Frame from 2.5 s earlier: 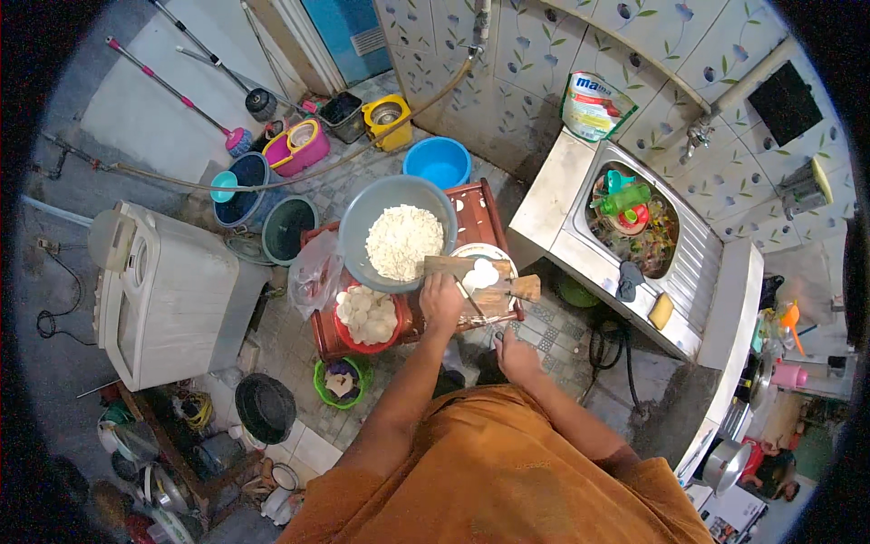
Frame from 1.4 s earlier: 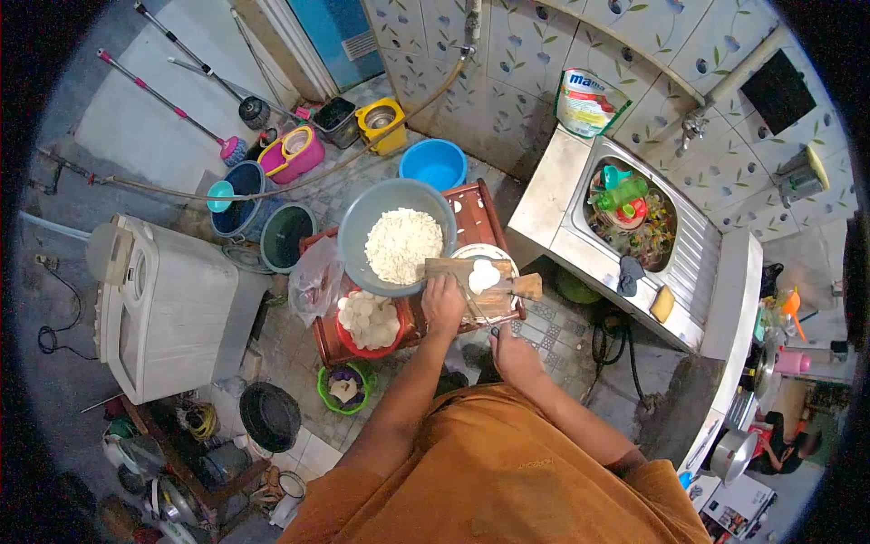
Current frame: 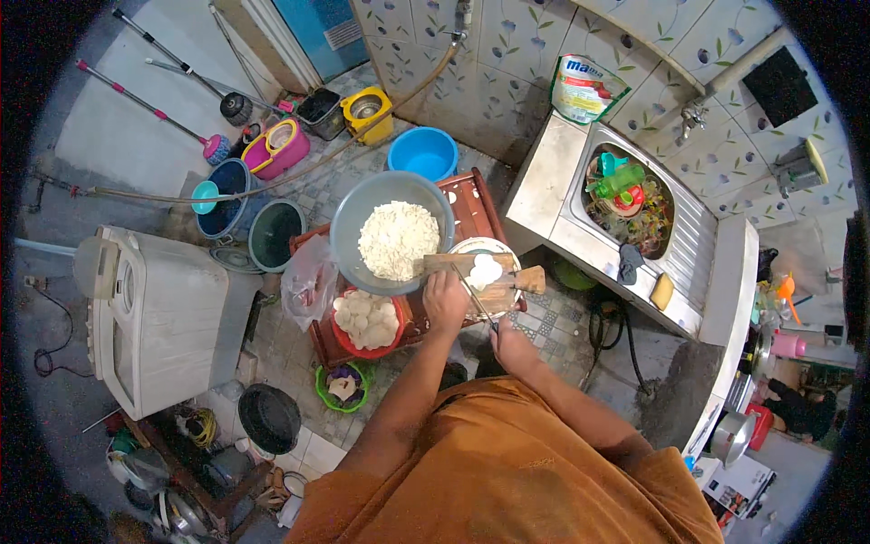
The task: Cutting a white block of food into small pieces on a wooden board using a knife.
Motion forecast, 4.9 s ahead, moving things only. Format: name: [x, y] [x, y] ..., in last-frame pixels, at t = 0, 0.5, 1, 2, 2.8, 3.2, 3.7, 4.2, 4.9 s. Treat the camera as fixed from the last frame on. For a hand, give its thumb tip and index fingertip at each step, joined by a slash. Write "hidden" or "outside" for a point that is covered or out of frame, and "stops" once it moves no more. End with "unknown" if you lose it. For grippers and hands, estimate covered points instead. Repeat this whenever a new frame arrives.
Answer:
kitchen knife: [480, 303] [489, 302] [481, 312] [473, 298] [472, 297] [483, 305] [481, 323] stops
right hand: [491, 332]/[502, 327] [498, 333]/[511, 327] [493, 336]/[507, 332] [488, 324]/[499, 325] [483, 317]/[495, 314] [496, 330]/[503, 328] [497, 345]/[505, 347] stops

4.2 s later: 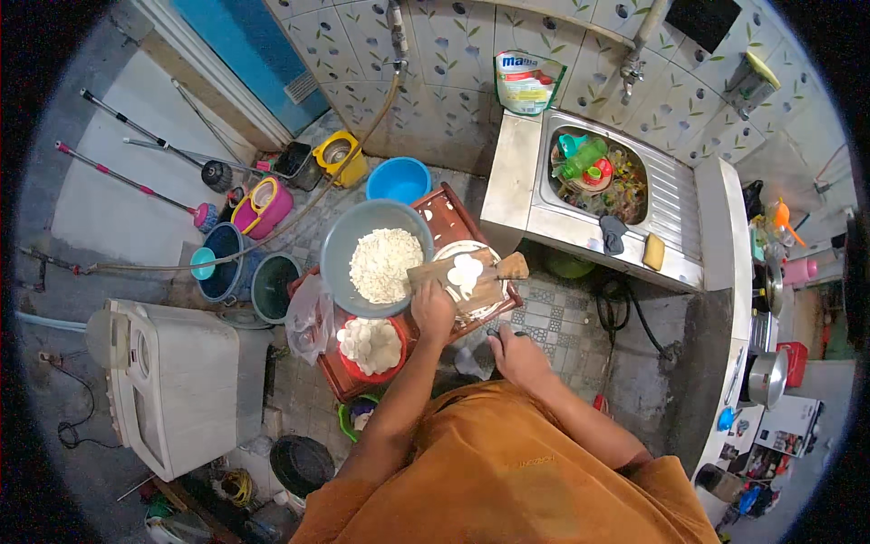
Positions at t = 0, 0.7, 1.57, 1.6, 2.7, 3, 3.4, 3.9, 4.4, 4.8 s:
kitchen knife: [473, 320] [473, 318] [463, 308] [462, 308] [521, 285] [509, 270] [499, 270] [505, 286] [506, 289] [510, 301]
bunch of round white slices: [465, 273] [465, 273] [465, 273] [465, 273] [465, 273] [465, 273] [460, 273] [474, 278] [474, 280] [474, 289]
left hand: [442, 290]/[439, 286] [442, 289]/[440, 289] [442, 291]/[440, 290] [442, 290]/[440, 290] [418, 274]/[416, 274] [412, 281]/[407, 280] [469, 295]/[455, 284] [476, 290]/[461, 275] [472, 291]/[458, 277] [473, 302]/[458, 286]
right hand: [493, 338]/[505, 339] [490, 335]/[503, 336] [479, 326]/[493, 327] [478, 326]/[492, 327] [547, 297]/[550, 300] [536, 268]/[541, 269] [525, 264]/[527, 265] [529, 283]/[531, 283] [529, 286]/[532, 288] [534, 297]/[540, 300]

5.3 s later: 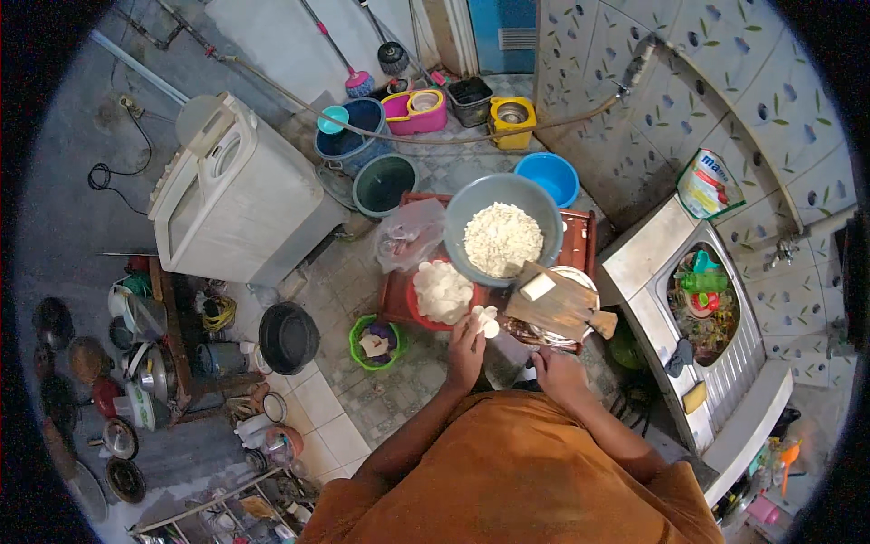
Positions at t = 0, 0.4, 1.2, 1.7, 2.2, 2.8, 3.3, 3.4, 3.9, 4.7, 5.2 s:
kitchen knife: [515, 350] [460, 316] [468, 326] [479, 342] [485, 345] [485, 357] [502, 364] [507, 369] [513, 371] [577, 325] [566, 317]
bunch of round white slices: [485, 321] [427, 294] [438, 289] hidden hidden hidden hidden hidden hidden hidden hidden
left hand: [481, 333]/[475, 315] [433, 305]/[431, 292] [451, 304]/[434, 284] [448, 301]/[432, 282] [430, 279]/[428, 272] [441, 285]/[439, 265] [459, 279]/[449, 262] [462, 285]/[453, 267] [464, 294]/[466, 279] [533, 287]/[530, 271] [548, 304]/[550, 289]
right hand: [535, 355]/[541, 361] [472, 320]/[483, 324] [481, 346]/[494, 353] [489, 363]/[503, 370] [500, 369]/[510, 376] [495, 381]/[504, 385] [509, 388]/[518, 394] [513, 392]/[523, 398] [522, 396]/[529, 401] [572, 360]/[578, 360] [569, 347]/[567, 353]

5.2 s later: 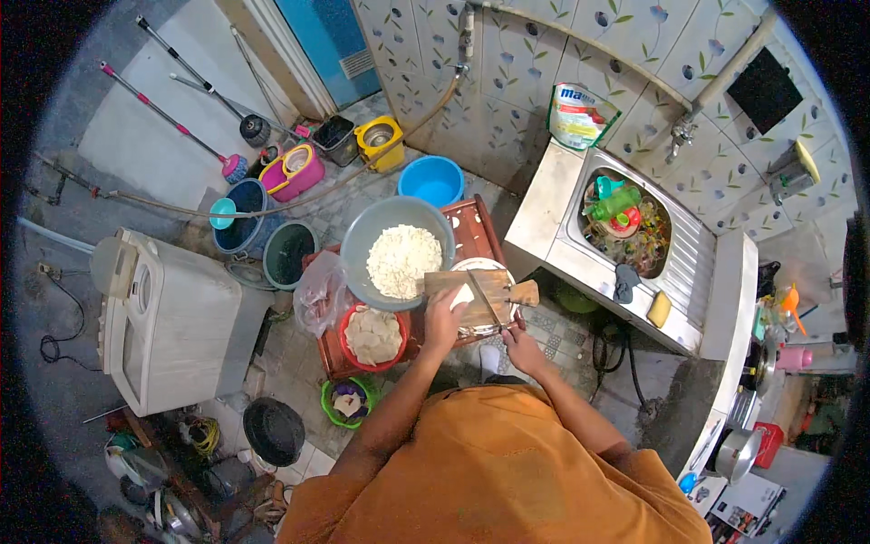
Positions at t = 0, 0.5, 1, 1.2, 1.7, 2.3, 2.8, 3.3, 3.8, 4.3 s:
kitchen knife: [488, 305] [478, 306] [472, 306] [474, 305] [475, 303] [472, 303] [470, 300] [472, 290] [472, 307] [474, 305]
left hand: [463, 302]/[459, 288] [465, 306]/[461, 291] [462, 302]/[459, 290] [460, 294]/[459, 291] [460, 289]/[459, 288] [458, 292]/[456, 291] [459, 291]/[457, 290] [453, 286]/[453, 287] [454, 290]/[453, 287] [459, 291]/[457, 289]
right hand: [503, 331]/[506, 335] [495, 326]/[505, 328] [495, 327]/[503, 332] [495, 327]/[504, 332] [487, 324]/[500, 325] [482, 318]/[497, 323] [483, 312]/[493, 318] [488, 314]/[491, 321] [490, 329]/[500, 332] [485, 324]/[499, 330]

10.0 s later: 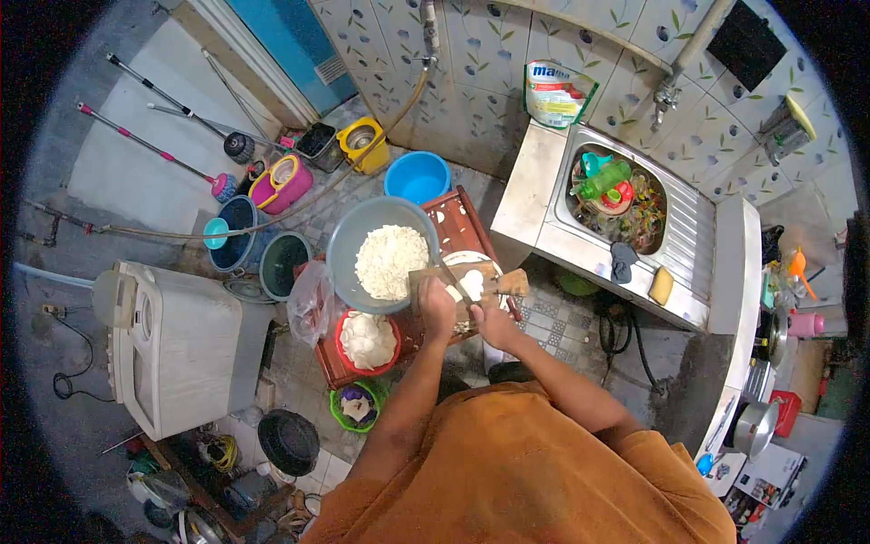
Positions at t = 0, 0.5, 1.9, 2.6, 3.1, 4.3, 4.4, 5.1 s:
kitchen knife: [458, 287] [470, 316] [459, 317] [452, 312] [451, 305] [450, 292] [450, 298] [460, 309]
right hand: [473, 307]/[481, 310] [485, 341]/[495, 331] [475, 330]/[487, 338] [465, 325]/[477, 334] [462, 320]/[474, 331] [459, 310]/[465, 325] [462, 321]/[471, 335] [473, 329]/[481, 342]

